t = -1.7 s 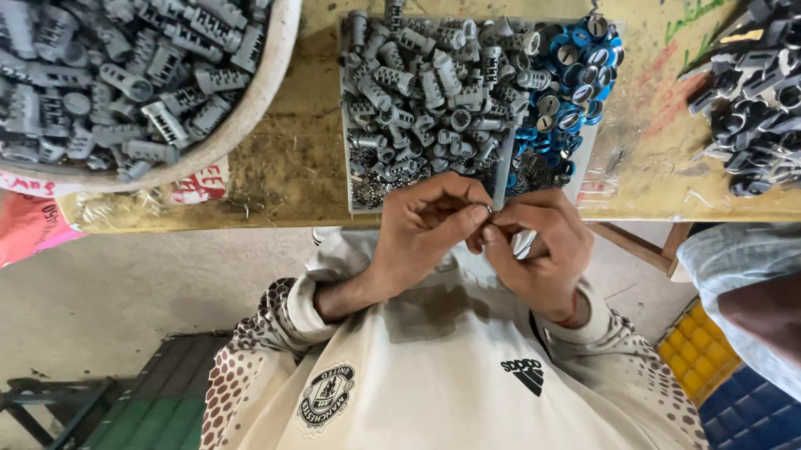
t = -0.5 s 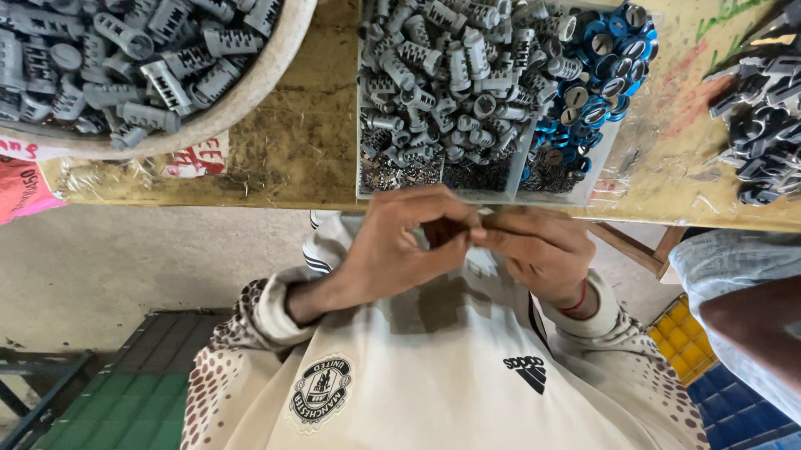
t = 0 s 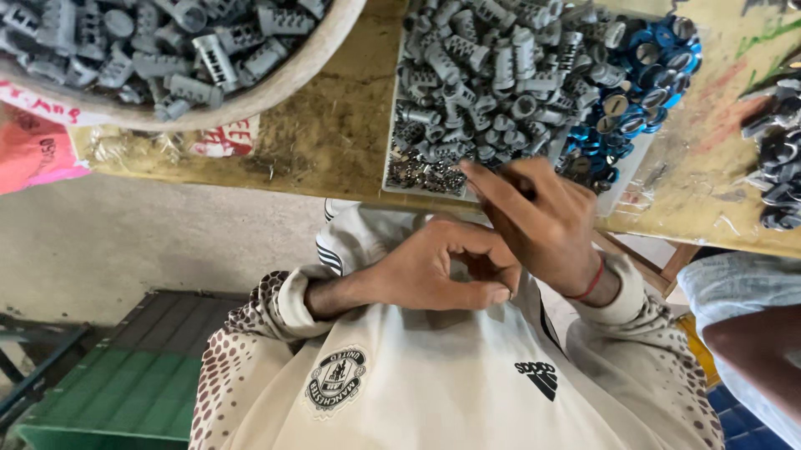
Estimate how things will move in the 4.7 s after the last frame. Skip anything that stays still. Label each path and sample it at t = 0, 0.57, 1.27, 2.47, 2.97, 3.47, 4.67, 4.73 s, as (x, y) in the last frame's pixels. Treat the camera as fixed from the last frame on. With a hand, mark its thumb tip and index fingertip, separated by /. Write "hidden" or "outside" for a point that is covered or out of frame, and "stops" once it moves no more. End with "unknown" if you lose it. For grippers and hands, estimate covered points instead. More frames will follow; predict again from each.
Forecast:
grey lock cylinder: hidden (518, 225) (499, 214) (505, 216) (522, 220) (529, 221) (505, 210) (507, 202)
blue metal lock cap: hidden hidden hidden hidden (607, 182) (538, 227) (505, 222) (506, 214)
left hand: (498, 291)/(504, 287) (496, 232)/(495, 229) (487, 228)/(477, 226) (495, 235)/(502, 226) (489, 237)/(522, 226) (507, 240)/(513, 233) (495, 226)/(509, 206) (499, 224)/(511, 203)
right hand: (484, 190)/(472, 166) (516, 218)/(517, 199) (531, 245)/(515, 211) (578, 164)/(588, 150) (596, 185)/(597, 172) (548, 231)/(540, 214) outside/(759, 136) (669, 187)/(630, 186)

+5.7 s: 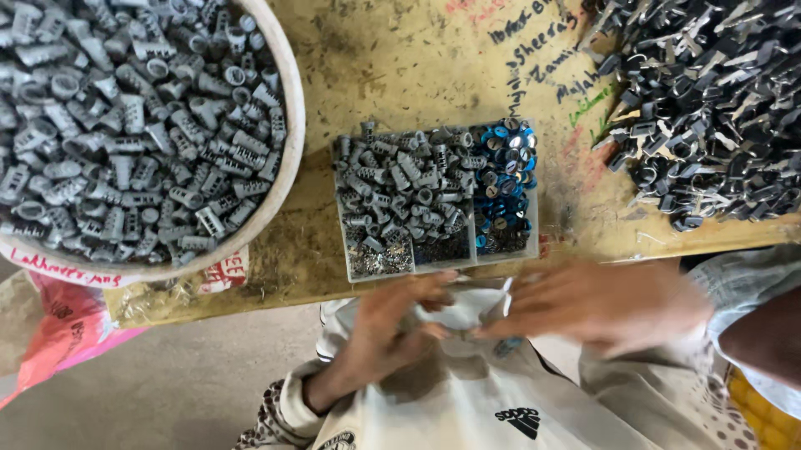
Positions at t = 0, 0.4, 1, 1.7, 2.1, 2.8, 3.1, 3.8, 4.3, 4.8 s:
small metal lock shutter: hidden hidden hidden (466, 277) (458, 288) (469, 312) (467, 310) (478, 295) (482, 304) (482, 307)
left hand: (436, 314)/(443, 280) (365, 273)/(364, 262) (381, 280)/(369, 271) (450, 279)/(453, 264) (449, 291)/(449, 273) (464, 317)/(466, 305) (462, 315)/(465, 304) (471, 303)/(473, 292) (466, 306)/(472, 296) (469, 310)/(472, 299)
right hand: (560, 338)/(468, 276) (470, 266)/(455, 256) (465, 269)/(455, 251) (476, 272)/(474, 277) (474, 290)/(479, 280) (512, 253)/(512, 245) (514, 252)/(519, 242) (508, 294)/(508, 283) (490, 310)/(496, 298) (497, 303)/(495, 298)

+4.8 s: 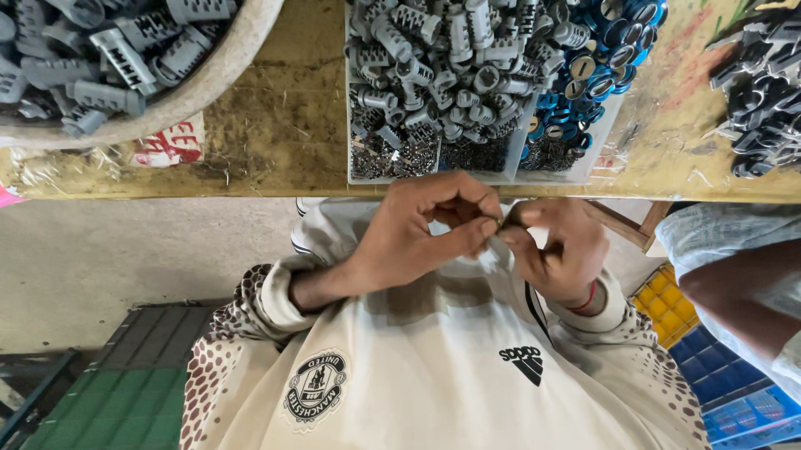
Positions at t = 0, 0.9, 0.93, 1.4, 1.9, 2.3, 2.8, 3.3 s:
grey lock cylinder: hidden (511, 146) (515, 159) (499, 209) (495, 217) (490, 200) (494, 206) (491, 211)
left hand: (489, 229)/(495, 216) (484, 234)/(483, 228) (485, 234)/(484, 229) (483, 219)/(476, 217) (477, 223)/(463, 224) (475, 203)/(467, 199) (478, 205)/(466, 208) (491, 232)/(484, 209)
right hand: (512, 219)/(514, 214) (515, 155)/(532, 145) (514, 169)/(533, 155) (496, 205)/(502, 190) (508, 207)/(497, 205) (500, 205)/(500, 189) (504, 197)/(516, 195) (477, 220)/(507, 202)

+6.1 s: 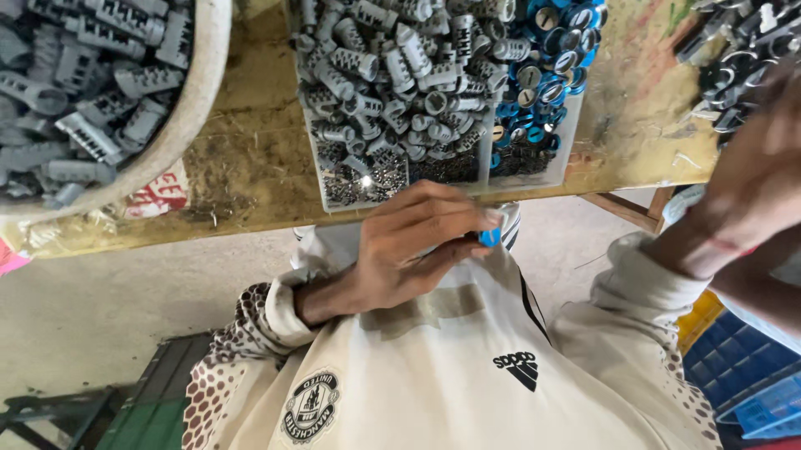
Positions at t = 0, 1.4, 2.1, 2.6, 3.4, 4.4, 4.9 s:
grey lock cylinder: (491, 219) (640, 50) (643, 61) stops
left hand: (482, 248)/(487, 219) (372, 199)/(366, 183) (360, 213)/(362, 198) (361, 211)/(364, 194) (358, 199)/(357, 185) (362, 193)/(349, 176) (309, 204)/(302, 202)
right hand: (761, 106)/(729, 93) (638, 113)/(653, 81) (489, 178)/(474, 166) (488, 179)/(488, 172) (484, 177)/(488, 173) (482, 179)/(486, 175) (444, 198)/(445, 185)

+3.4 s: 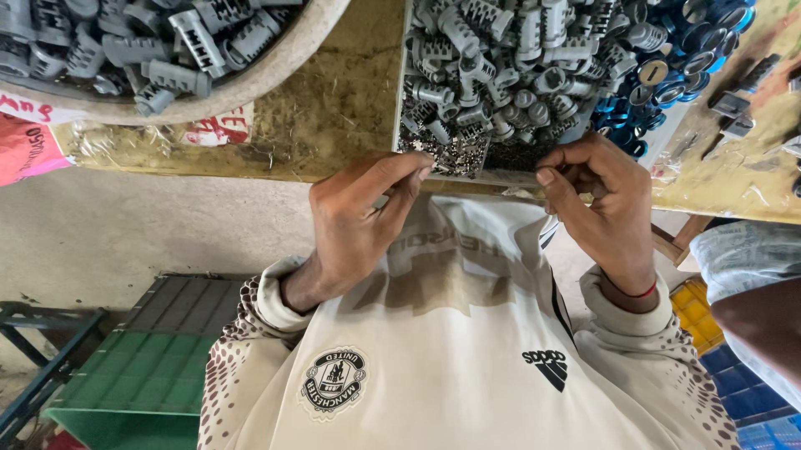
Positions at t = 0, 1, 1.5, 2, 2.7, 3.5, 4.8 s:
small metal lock shutter: hidden hidden hidden hidden hidden (541, 207) (524, 241)
left hand: (419, 171)/(423, 156) (421, 165)/(414, 145) (361, 166)/(354, 162) (308, 207)/(307, 192) (374, 247)/(380, 222) (518, 221)/(536, 201) (502, 247)/(528, 228)
right hand: (545, 173)/(551, 170) (543, 175)/(547, 171) (505, 187)/(508, 173) (489, 224)/(490, 210) (508, 223)/(513, 208) (549, 210)/(528, 213) (525, 236)/(521, 227)

